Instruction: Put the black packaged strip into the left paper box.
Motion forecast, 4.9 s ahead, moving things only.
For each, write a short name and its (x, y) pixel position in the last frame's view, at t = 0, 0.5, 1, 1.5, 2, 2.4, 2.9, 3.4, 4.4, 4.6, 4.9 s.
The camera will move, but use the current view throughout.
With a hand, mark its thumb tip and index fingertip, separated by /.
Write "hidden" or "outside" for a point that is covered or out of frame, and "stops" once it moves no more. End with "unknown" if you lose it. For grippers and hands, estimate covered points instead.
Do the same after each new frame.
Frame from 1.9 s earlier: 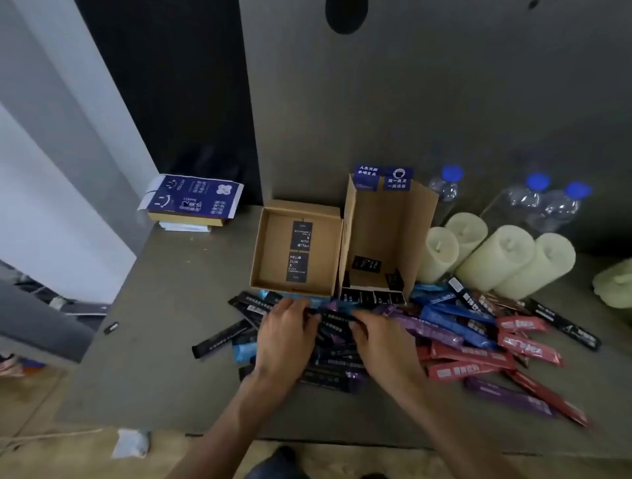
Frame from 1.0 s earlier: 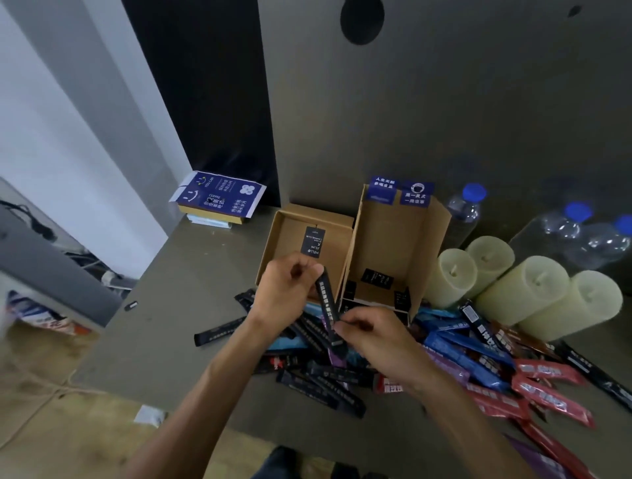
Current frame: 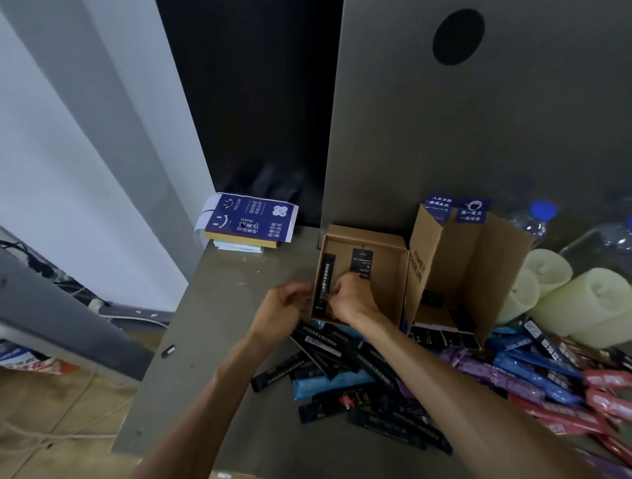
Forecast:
black stick packet: hidden (351, 345) (369, 356) (371, 318) (364, 317) (346, 296) (338, 283) stops
black stick packet: hidden hidden hidden hidden hidden hidden hidden (338, 334) (378, 350) (378, 357) (384, 347)
left hand: (302, 306)/(321, 293) (295, 318)/(303, 317) (353, 351)/(355, 361) (351, 294)/(354, 300) (352, 273)/(358, 277) (335, 264)/(337, 259) (326, 290)/(320, 274) (327, 294)/(321, 278) (362, 348)/(361, 349) (358, 361)/(357, 363) (350, 358)/(364, 366)
right hand: (329, 295)/(329, 297) (351, 305)/(348, 308) (399, 379)/(394, 382) (393, 342)/(397, 347) (378, 350)/(372, 355) (350, 310)/(349, 317) (341, 294)/(342, 303) (336, 292)/(337, 294) (400, 371)/(391, 379) (402, 359)/(398, 377) (401, 339)/(398, 357)

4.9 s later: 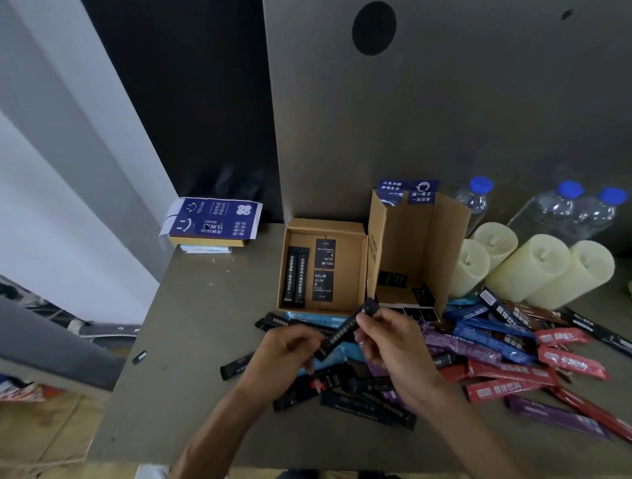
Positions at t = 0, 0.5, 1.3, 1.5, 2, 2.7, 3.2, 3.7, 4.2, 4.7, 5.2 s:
black stick packet: (347, 328) (334, 321) (305, 274) (305, 272) (304, 272) (300, 276) stops
black stick packet: hidden hidden hidden hidden (295, 328) (295, 328) (305, 334) (299, 329) (297, 322) (296, 309) (317, 279)
left hand: (314, 341)/(326, 347) (321, 328)/(330, 325) (274, 300)/(285, 287) (273, 299)/(286, 287) (275, 298)/(287, 284) (254, 345)/(276, 326) (264, 364)/(286, 337) (286, 319)/(287, 322) (281, 292)/(285, 297) (295, 274)/(295, 268) (282, 286)/(281, 279)
right hand: (358, 317)/(357, 335) (344, 308)/(343, 324) (315, 280)/(312, 281) (313, 275)/(315, 279) (310, 278)/(313, 282) (323, 334)/(322, 340) (342, 337)/(338, 333) (334, 335)/(335, 340) (325, 329)/(317, 341) (318, 309)/(312, 316) (336, 290)/(327, 295)

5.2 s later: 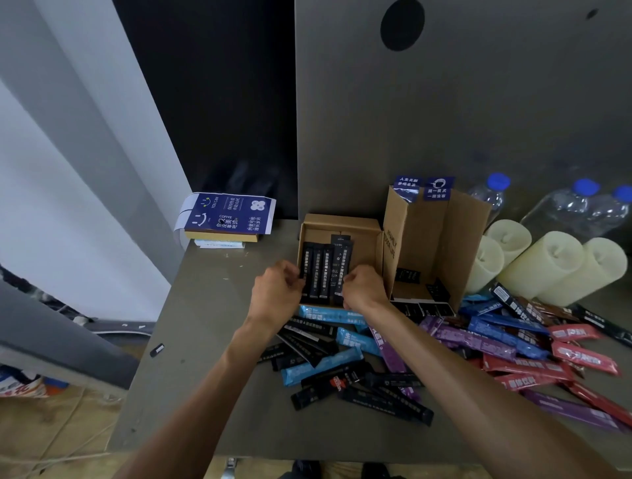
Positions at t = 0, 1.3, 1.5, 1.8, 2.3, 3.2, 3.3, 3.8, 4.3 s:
black stick packet: (313, 326) (313, 326) (313, 326) (313, 326) (309, 320) (318, 290) (323, 289) (358, 272) (370, 274)
left hand: (300, 280)/(299, 274) (292, 284)/(295, 283) (266, 298)/(275, 294) (269, 313)/(278, 312) (276, 316)/(281, 319) (307, 271)/(299, 257) (314, 269)/(303, 255) (356, 277)/(357, 278) (359, 281)/(362, 276)
right hand: (352, 285)/(343, 290) (337, 280)/(338, 289) (338, 293)/(340, 300) (339, 327)/(338, 337) (333, 327)/(331, 316) (337, 311)/(334, 317) (340, 309)/(337, 316) (390, 299)/(396, 301) (399, 306)/(389, 304)

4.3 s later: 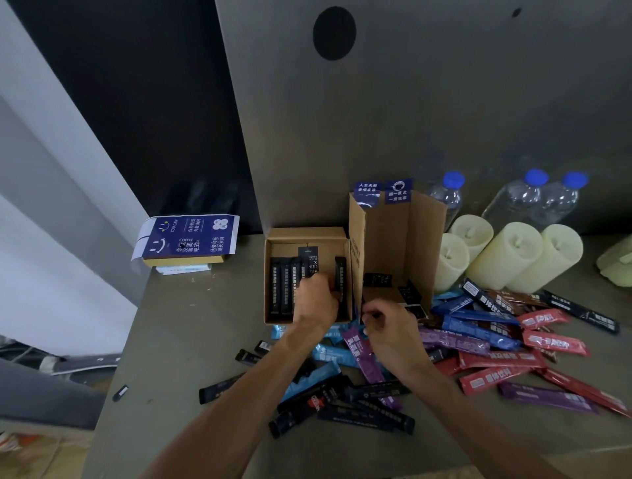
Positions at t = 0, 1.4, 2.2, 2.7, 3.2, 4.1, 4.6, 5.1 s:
black stick packet: (378, 391) (393, 396) (386, 330) (350, 311) (331, 282) stops
left hand: (330, 292)/(333, 286) (372, 397)/(369, 377) (350, 343)/(358, 361) (334, 323)/(341, 323) (318, 292)/(327, 292) (325, 295)/(326, 282) (336, 340)/(339, 337) (362, 403)/(372, 390)
right hand: (371, 314)/(362, 313) (403, 394)/(406, 383) (415, 294)/(401, 309) (365, 288)/(360, 294) (372, 305)/(357, 306) (363, 300)/(366, 320) (389, 347)/(387, 347) (390, 437)/(403, 428)

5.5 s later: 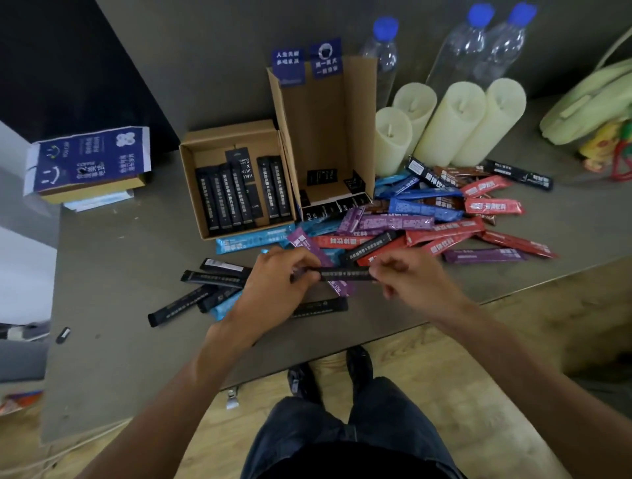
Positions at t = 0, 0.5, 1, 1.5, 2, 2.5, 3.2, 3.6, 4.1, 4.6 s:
black stick packet: (341, 274) (316, 244) (246, 183) (260, 185) stops
left hand: (316, 273)/(319, 266) (296, 253)/(303, 250) (240, 200)/(243, 203) (254, 200)/(251, 202) (254, 215)/(250, 202) (262, 217)/(255, 196) (263, 219)/(256, 199) (257, 222)/(255, 202) (311, 320)/(306, 309) (316, 314)/(311, 301)
right hand: (372, 271)/(369, 277) (341, 219)/(333, 222) (289, 185)/(295, 182) (290, 184)/(298, 185) (290, 185)/(297, 186) (291, 184)/(298, 186) (291, 184)/(298, 187) (293, 192)/(301, 192) (330, 287)/(331, 288) (345, 314)/(338, 294)

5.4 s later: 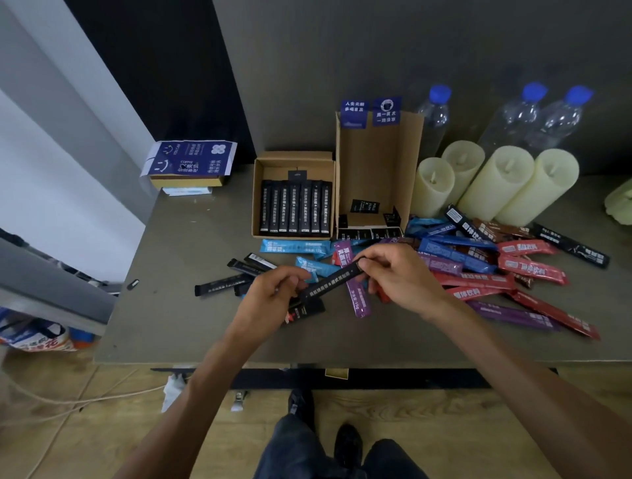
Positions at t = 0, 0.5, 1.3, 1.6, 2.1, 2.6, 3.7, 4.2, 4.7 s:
black stick packet: (331, 281) (283, 230) (316, 200) stops
black stick packet: hidden hidden hidden hidden hidden (404, 273) (379, 234) (318, 220) (310, 216)
left hand: (291, 278)/(310, 276) (279, 228)/(277, 227) (320, 212)/(321, 206) (319, 213)/(320, 209) (320, 210)/(321, 212) (390, 274)/(391, 267) (355, 212)/(360, 221) (299, 187)/(299, 203) (289, 179)/(288, 196)
right hand: (364, 262)/(354, 267) (316, 231)/(312, 235) (336, 227)/(335, 228) (336, 225)/(336, 227) (368, 248)/(365, 247) (437, 294)/(434, 295) (401, 246)/(397, 243) (317, 248)/(329, 231) (316, 236)/(317, 238)

